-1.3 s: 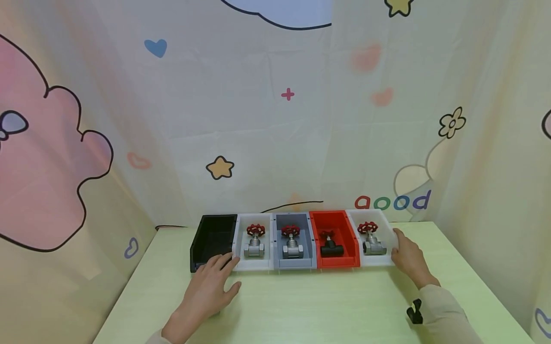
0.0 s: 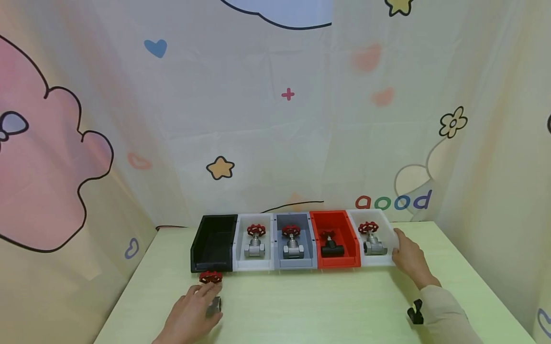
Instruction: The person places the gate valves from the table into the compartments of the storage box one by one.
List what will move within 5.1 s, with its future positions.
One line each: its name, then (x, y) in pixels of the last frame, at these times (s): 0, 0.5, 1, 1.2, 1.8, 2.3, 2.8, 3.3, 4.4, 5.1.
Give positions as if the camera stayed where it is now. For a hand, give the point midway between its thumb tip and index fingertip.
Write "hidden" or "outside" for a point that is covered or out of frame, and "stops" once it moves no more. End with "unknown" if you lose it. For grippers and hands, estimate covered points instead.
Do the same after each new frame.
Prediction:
gate valve with red handwheel: (210, 293) (210, 293) (211, 293) (211, 293) (210, 293) (210, 293) (210, 293) (206, 288) (205, 262) (206, 246)
left hand: (230, 292) (230, 297) (230, 298) (230, 298) (228, 298) (227, 298) (227, 298) (221, 291) (218, 265) (220, 252)

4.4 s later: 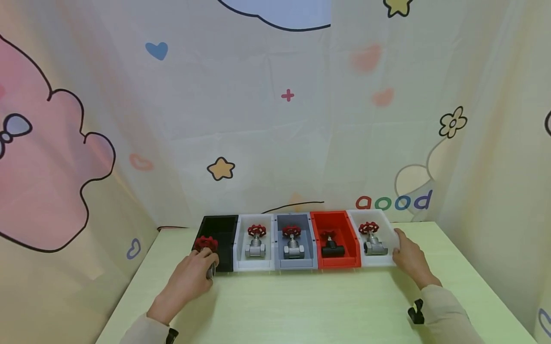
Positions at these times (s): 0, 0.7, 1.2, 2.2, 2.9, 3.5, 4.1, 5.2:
gate valve with red handwheel: (205, 260) (207, 245) (207, 241) (213, 239) (217, 240) stops
left hand: (219, 265) (221, 252) (222, 247) (227, 244) stops

